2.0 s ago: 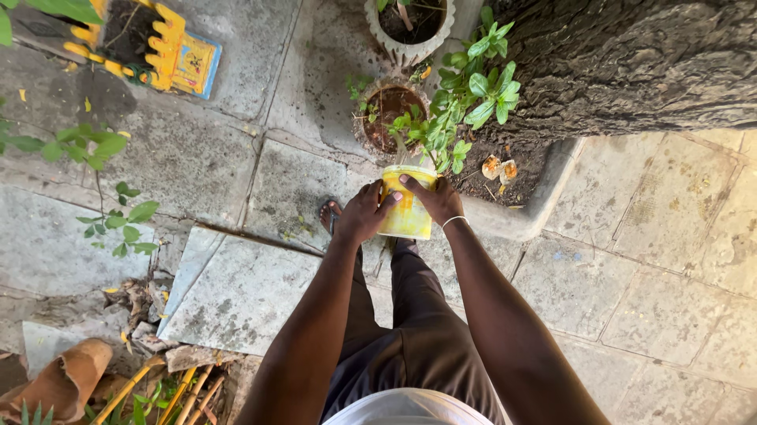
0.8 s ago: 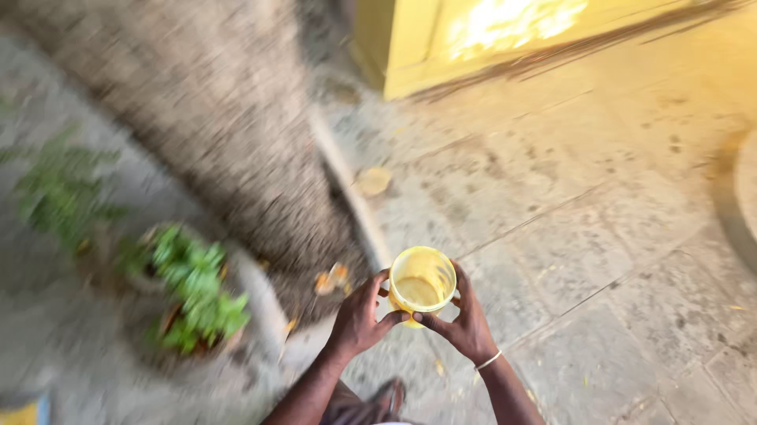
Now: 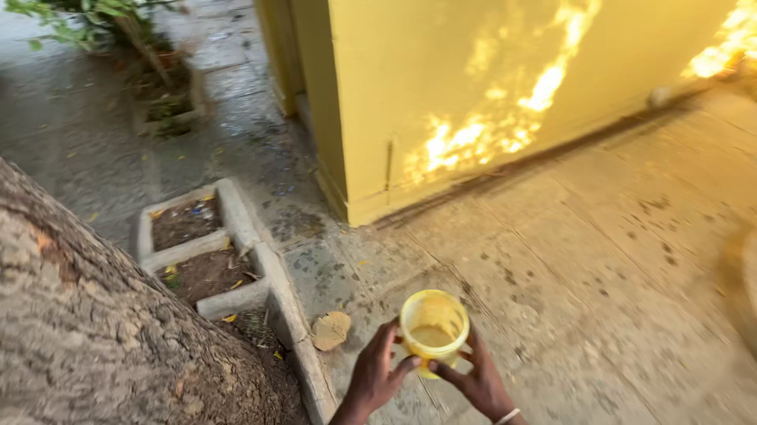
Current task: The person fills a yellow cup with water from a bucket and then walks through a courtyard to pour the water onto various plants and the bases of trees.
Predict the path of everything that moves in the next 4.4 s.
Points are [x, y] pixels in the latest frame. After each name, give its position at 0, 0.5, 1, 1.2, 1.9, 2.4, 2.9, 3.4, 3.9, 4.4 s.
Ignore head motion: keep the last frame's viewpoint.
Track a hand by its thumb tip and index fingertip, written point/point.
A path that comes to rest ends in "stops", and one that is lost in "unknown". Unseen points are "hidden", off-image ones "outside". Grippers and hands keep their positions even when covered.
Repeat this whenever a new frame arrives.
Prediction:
yellow plastic cup: [433, 329] [399, 201] [300, 141] [273, 124] [222, 39] [183, 3] outside outside outside outside
left hand: [417, 359]/[400, 318] [395, 219]/[376, 201] [301, 159]/[277, 155] [273, 141]/[252, 137] [217, 50]/[206, 42] [179, 11]/[169, 5] outside outside outside outside
right hand: [432, 366]/[459, 316] [406, 230]/[416, 198] [314, 148]/[308, 128] [282, 128]/[281, 112] [224, 46]/[237, 38] [184, 7]/[196, 2] outside outside outside outside

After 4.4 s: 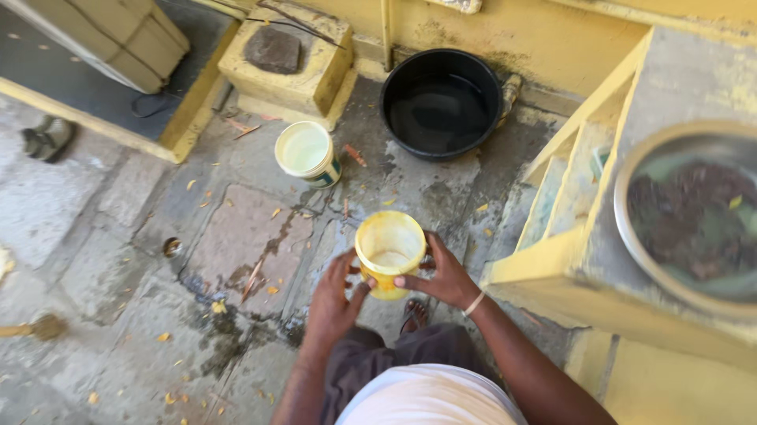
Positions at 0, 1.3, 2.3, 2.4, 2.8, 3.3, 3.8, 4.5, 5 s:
yellow plastic cup: [389, 250] [429, 103] [440, 145] [442, 146] [442, 143] [442, 114] [449, 56] [457, 129] [384, 369]
left hand: [373, 285]/[356, 250] [416, 113]/[412, 95] [429, 153]/[427, 142] [431, 153]/[429, 144] [431, 152]/[431, 147] [424, 118]/[427, 111] [423, 50]/[433, 36] [422, 128]/[462, 109] [377, 323]/[416, 339]
right hand: [398, 284]/[413, 232] [424, 109]/[447, 108] [432, 131]/[452, 145] [434, 133]/[454, 146] [430, 137]/[450, 138] [429, 121]/[454, 117] [430, 77]/[471, 69] [426, 107]/[470, 144] [361, 334]/[368, 418]

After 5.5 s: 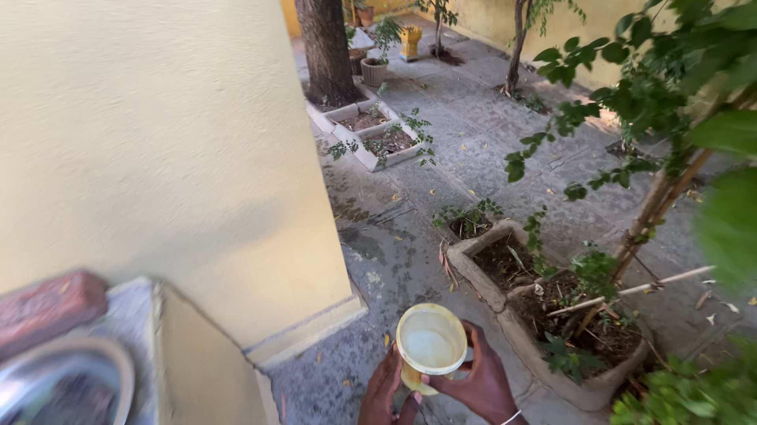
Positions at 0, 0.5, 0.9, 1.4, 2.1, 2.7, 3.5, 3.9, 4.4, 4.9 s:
yellow plastic cup: [429, 344] [407, 198] [426, 134] [436, 85] [456, 54] [452, 31] [430, 16] [417, 10] [405, 6] [406, 1]
left hand: [415, 391]/[397, 348] [396, 230]/[387, 199] [414, 156]/[407, 134] [424, 99]/[420, 82] [442, 64]/[443, 49] [447, 42]/[442, 28] [430, 23]/[422, 13] [419, 16]/[411, 9] [408, 10]/[399, 5] [409, 5]/[400, 1]
right hand: [424, 374]/[454, 316] [402, 215]/[427, 186] [422, 144]/[442, 126] [431, 96]/[452, 82] [449, 60]/[468, 52] [451, 37]/[460, 29] [432, 22]/[435, 15] [421, 16]/[422, 10] [409, 11]/[412, 7] [409, 5]/[410, 1]

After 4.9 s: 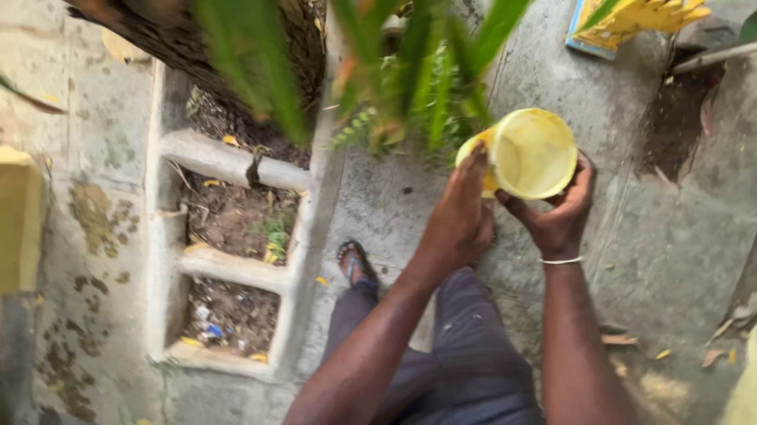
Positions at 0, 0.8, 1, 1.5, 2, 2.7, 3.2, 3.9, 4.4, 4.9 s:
yellow plastic cup: [525, 155] [500, 37] hidden hidden hidden hidden hidden hidden hidden hidden
left hand: [485, 208]/[481, 152] [535, 84]/[505, 33] [539, 40]/[484, 12] [508, 33]/[459, 33] [499, 35]/[455, 39] [508, 48]/[466, 52] [513, 56]/[472, 58] stops
right hand: [503, 195]/[566, 147] [532, 67]/[536, 27] [519, 57]/[515, 22] [496, 20]/outside outside outside outside outside outside outside

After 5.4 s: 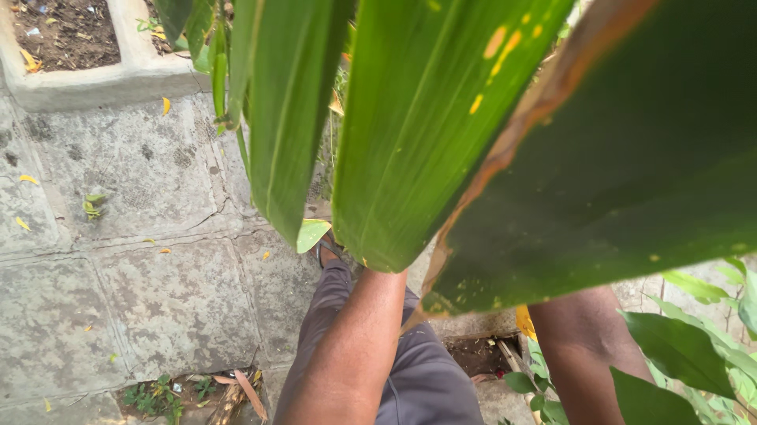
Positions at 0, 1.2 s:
left hand: [423, 198]/[418, 162] [35, 231]/[11, 183]
right hand: [479, 148]/[504, 119] [120, 235]/[146, 164]

